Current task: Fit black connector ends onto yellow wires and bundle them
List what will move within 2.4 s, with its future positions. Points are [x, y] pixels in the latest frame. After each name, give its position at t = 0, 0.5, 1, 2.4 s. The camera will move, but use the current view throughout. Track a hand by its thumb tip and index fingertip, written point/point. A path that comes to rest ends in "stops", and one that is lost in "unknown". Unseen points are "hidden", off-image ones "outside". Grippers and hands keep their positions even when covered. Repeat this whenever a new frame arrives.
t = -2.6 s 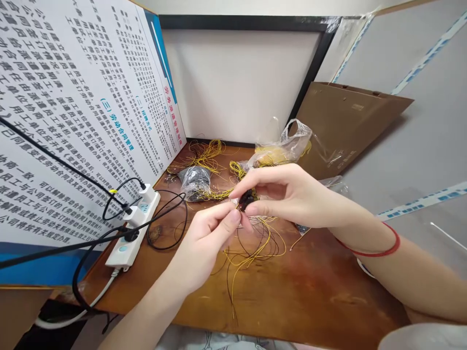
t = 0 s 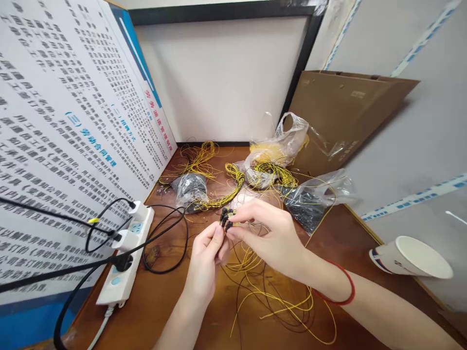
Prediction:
bundle of yellow and black wires with connector ends: [227, 221] [245, 228] stops
left hand: [227, 222]/[229, 242] [242, 233]/[238, 255] [241, 227]/[235, 248] [240, 225]/[239, 248]
right hand: [231, 225]/[231, 223] [344, 182]/[337, 183] unknown

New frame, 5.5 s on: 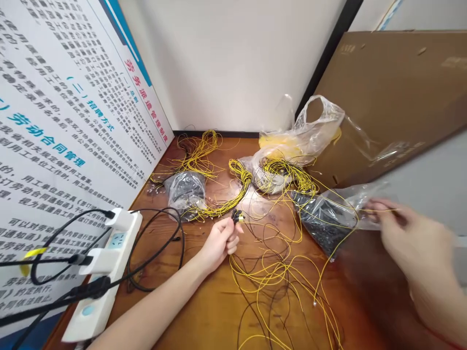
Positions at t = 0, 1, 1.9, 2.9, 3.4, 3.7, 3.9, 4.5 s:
bundle of yellow and black wires with connector ends: [237, 219] [243, 224] [243, 225] [248, 233] [247, 233] [245, 228] [243, 226] [241, 226]
small black connector end: hidden hidden hidden hidden hidden [397, 248] [360, 247] [258, 243]
left hand: [235, 217]/[238, 232] [240, 223]/[242, 245] [239, 223]/[240, 241] [245, 231]/[248, 248] [243, 235]/[248, 250] [240, 229]/[246, 244] [240, 227]/[246, 241] [238, 226]/[244, 238]

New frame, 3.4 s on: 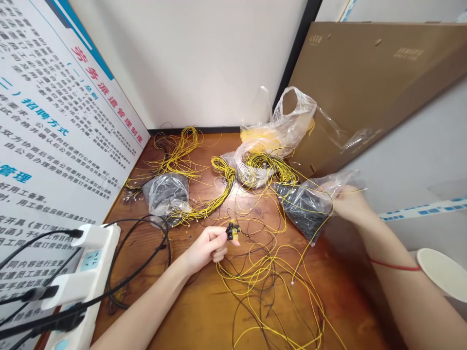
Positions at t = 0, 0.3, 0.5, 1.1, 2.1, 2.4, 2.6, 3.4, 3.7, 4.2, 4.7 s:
bundle of yellow and black wires with connector ends: [233, 232] [230, 227] [229, 226] [227, 226] [229, 225] [224, 223] [225, 223] [232, 229] stops
small black connector end: hidden [365, 226] [335, 229] [245, 240] [251, 248] hidden hidden hidden hidden hidden hidden
left hand: [229, 235]/[236, 248] [225, 230]/[233, 243] [225, 228]/[233, 240] [223, 226]/[231, 237] [226, 227]/[230, 238] [221, 224]/[226, 235] [221, 225]/[226, 235] [230, 232]/[232, 247] [229, 232]/[231, 246] [232, 236]/[229, 251] [230, 236]/[230, 251]
right hand: [312, 188]/[314, 194] [353, 214]/[351, 215] unknown

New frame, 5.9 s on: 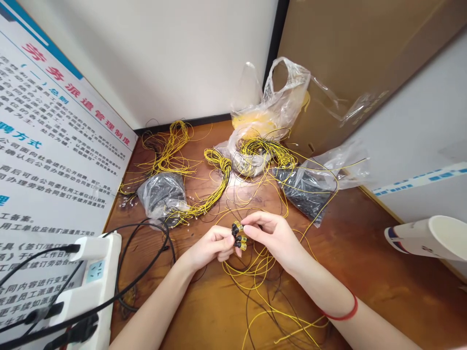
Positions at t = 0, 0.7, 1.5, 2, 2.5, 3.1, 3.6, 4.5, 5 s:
bundle of yellow and black wires with connector ends: [239, 236] [237, 236] [238, 242] [239, 242] [241, 244] [244, 246] [243, 245] [240, 245] [238, 238]
left hand: [237, 239]/[239, 257] [233, 237]/[236, 256] [235, 240]/[235, 261] [235, 240]/[236, 260] [237, 242]/[235, 264] [240, 245]/[225, 258] [241, 243]/[225, 258] [237, 242]/[223, 255] [233, 234]/[224, 247]
right hand: [240, 228]/[240, 225] [243, 229]/[240, 227] [240, 230]/[240, 229] [241, 229]/[240, 228] [241, 233]/[241, 233] [242, 232]/[241, 233] [244, 231]/[239, 232] [244, 230]/[239, 229] [322, 186]/[318, 183]

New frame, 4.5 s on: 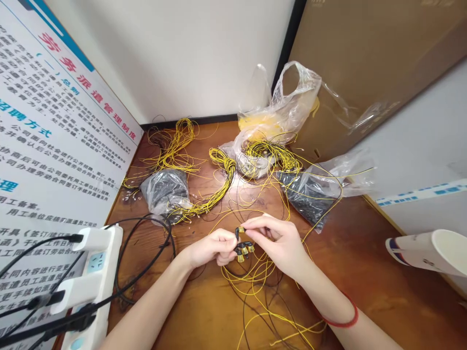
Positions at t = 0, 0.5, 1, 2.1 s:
bundle of yellow and black wires with connector ends: [242, 246] [240, 238] stops
left hand: [240, 242]/[224, 254] [236, 234]/[225, 246] stops
right hand: [247, 231]/[242, 229] [328, 193]/[324, 189] [373, 164]/[362, 156] [351, 277]/[331, 259]

